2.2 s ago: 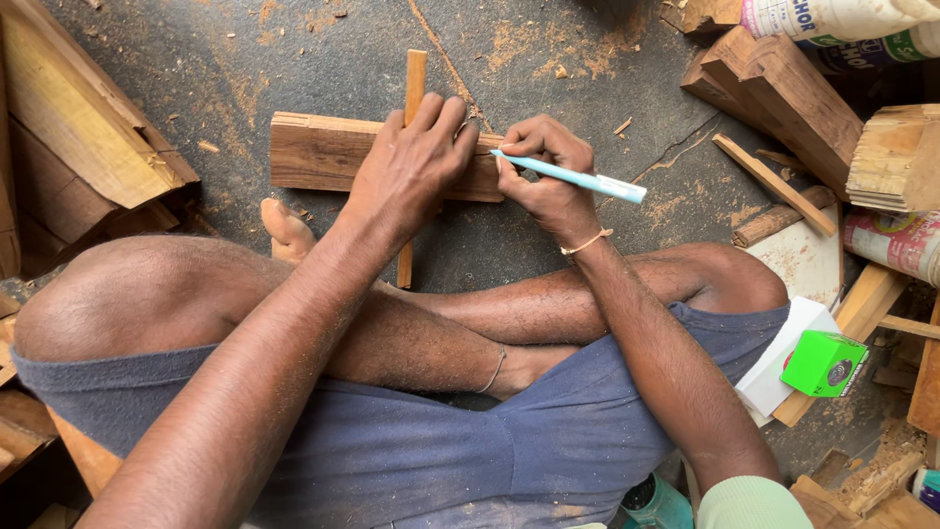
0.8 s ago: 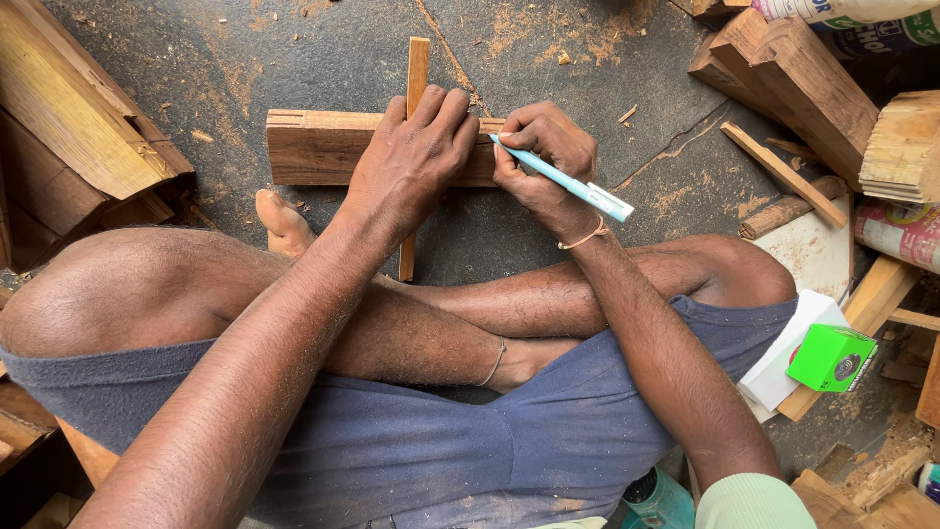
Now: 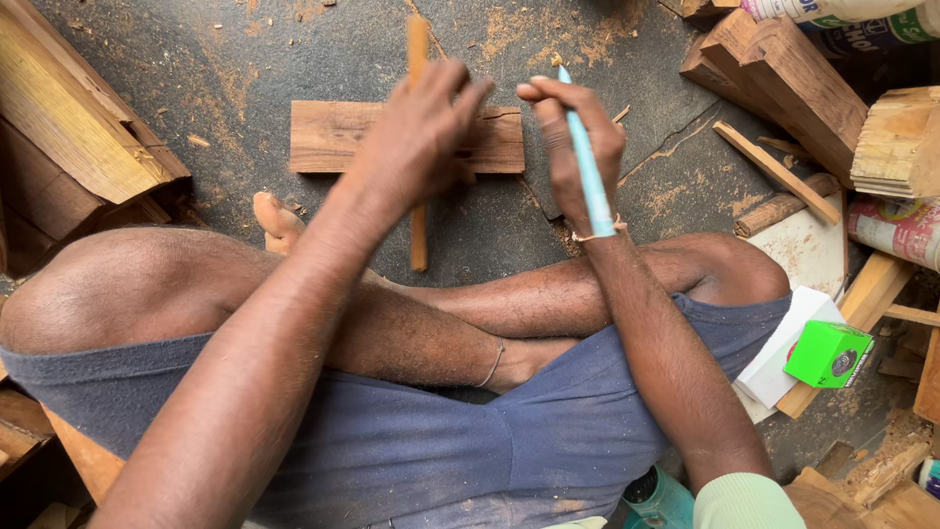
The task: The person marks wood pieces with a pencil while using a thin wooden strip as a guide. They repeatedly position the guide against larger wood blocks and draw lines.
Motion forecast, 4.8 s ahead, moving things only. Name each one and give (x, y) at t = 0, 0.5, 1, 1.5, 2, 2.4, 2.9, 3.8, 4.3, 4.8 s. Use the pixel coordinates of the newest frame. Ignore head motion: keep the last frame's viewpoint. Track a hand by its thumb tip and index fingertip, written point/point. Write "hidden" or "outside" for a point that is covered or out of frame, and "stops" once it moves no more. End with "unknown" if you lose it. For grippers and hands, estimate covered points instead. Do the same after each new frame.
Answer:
dark brown wood block: (405, 138) (509, 130) (521, 122) (531, 135) (535, 132) (536, 132) (535, 132) (530, 145) stops
thin wooden guide strip: (419, 143) (267, 93) (279, 118) stops
light blue pen: (586, 154) (588, 150) (547, 173) (548, 112) (546, 110) (547, 110) (548, 111) (548, 159) stops
left hand: (455, 143)/(480, 90) (322, 119)/(386, 38) (408, 148)/(440, 83) (425, 171)/(446, 93) (427, 175)/(443, 93) (420, 165)/(442, 90) (425, 169)/(440, 91) (412, 160)/(444, 103) (416, 161)/(456, 96) (414, 166)/(456, 94)
right hand: (525, 123)/(535, 87) (551, 167)/(556, 104) (482, 158)/(479, 148) (482, 154)/(487, 144) (478, 154)/(484, 144) (479, 157)/(486, 147) (478, 154)/(485, 147) (485, 129)/(496, 125) stops

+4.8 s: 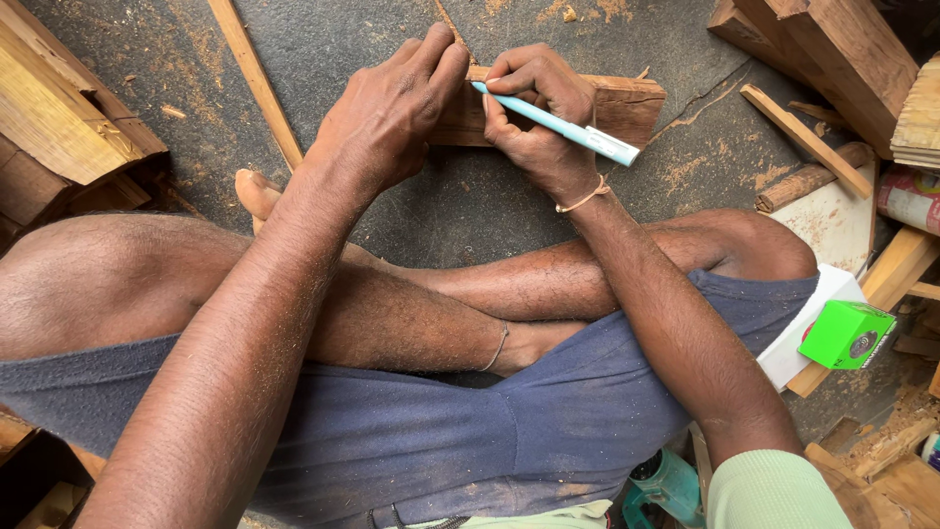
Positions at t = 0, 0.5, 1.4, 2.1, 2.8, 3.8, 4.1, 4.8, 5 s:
dark brown wood block: (542, 109) (543, 110) (537, 66) stops
thin wooden guide strip: (257, 81) (257, 81) (293, 40) (474, 99) (467, 90) (480, 93) (485, 94) (474, 90) (473, 95)
light blue pen: (555, 122) (556, 122) (595, 94) (590, 85) (544, 78) (534, 77) (533, 76) (520, 172) (559, 93)
left hand: (411, 137)/(457, 55) (414, 136)/(456, 58) (306, 36)/outside (423, 139)/(474, 14) (437, 147)/(458, 13) (445, 145)/(461, 11) (448, 143)/(467, 8) (442, 141)/(456, 10) (439, 143)/(460, 24)
right hand: (483, 90)/(496, 88) (485, 91)/(500, 89) (527, 69)/(528, 66) (518, 72)/(519, 67) (484, 60)/(487, 54) (478, 52)/(482, 45) (477, 52)/(480, 44) (480, 152)/(479, 156) (500, 67)/(501, 67)

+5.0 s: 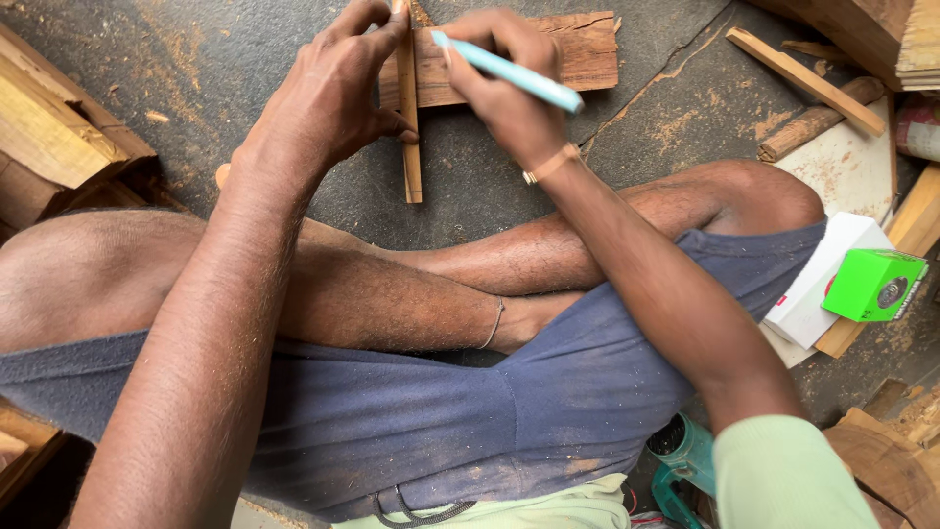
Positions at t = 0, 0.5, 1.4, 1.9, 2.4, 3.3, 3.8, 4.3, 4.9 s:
thin wooden guide strip: (407, 79) (404, 72) (462, 47) (482, 50) (485, 53) (470, 48) outside (418, 16) (455, 25)
light blue pen: (507, 71) (475, 166) (425, 117) stops
left hand: (405, 137)/(404, 19) (404, 132)/(400, 10) (463, 94)/outside (485, 89)/outside (490, 84)/outside (505, 122)/outside outside (418, 73)/outside (437, 130)/outside
right hand: (448, 54)/(448, 53) (431, 147)/(434, 144) (680, 358)/(652, 334) (672, 367)/(643, 342) (667, 367)/(635, 340) (661, 354)/(626, 331) (665, 343)/(634, 320) (647, 334)/(624, 315) (632, 337)/(619, 319)

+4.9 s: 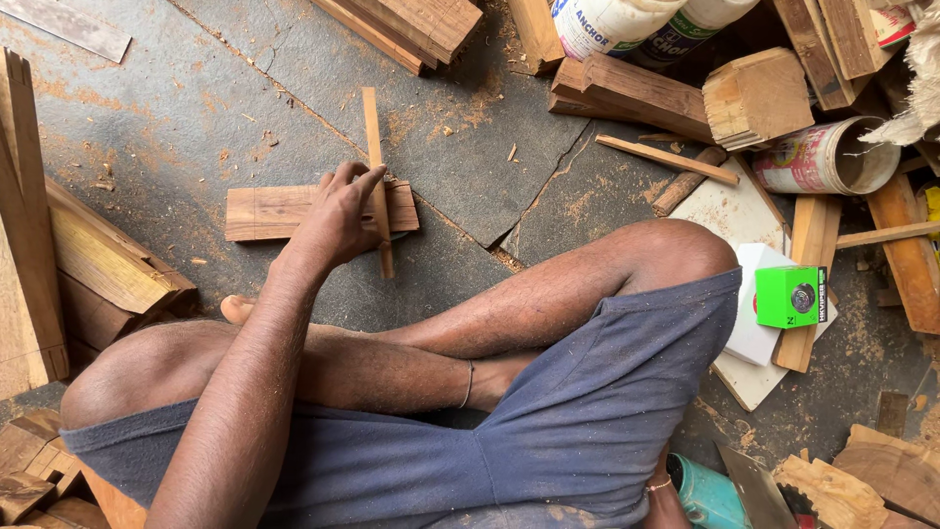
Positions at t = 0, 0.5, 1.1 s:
thin wooden guide strip: (378, 182) (388, 181) (401, 182)
left hand: (380, 248)/(384, 165) (385, 229)/(387, 164) (388, 221)/(375, 164)
right hand: (617, 393)/(602, 380) (636, 468)/(627, 446) outside

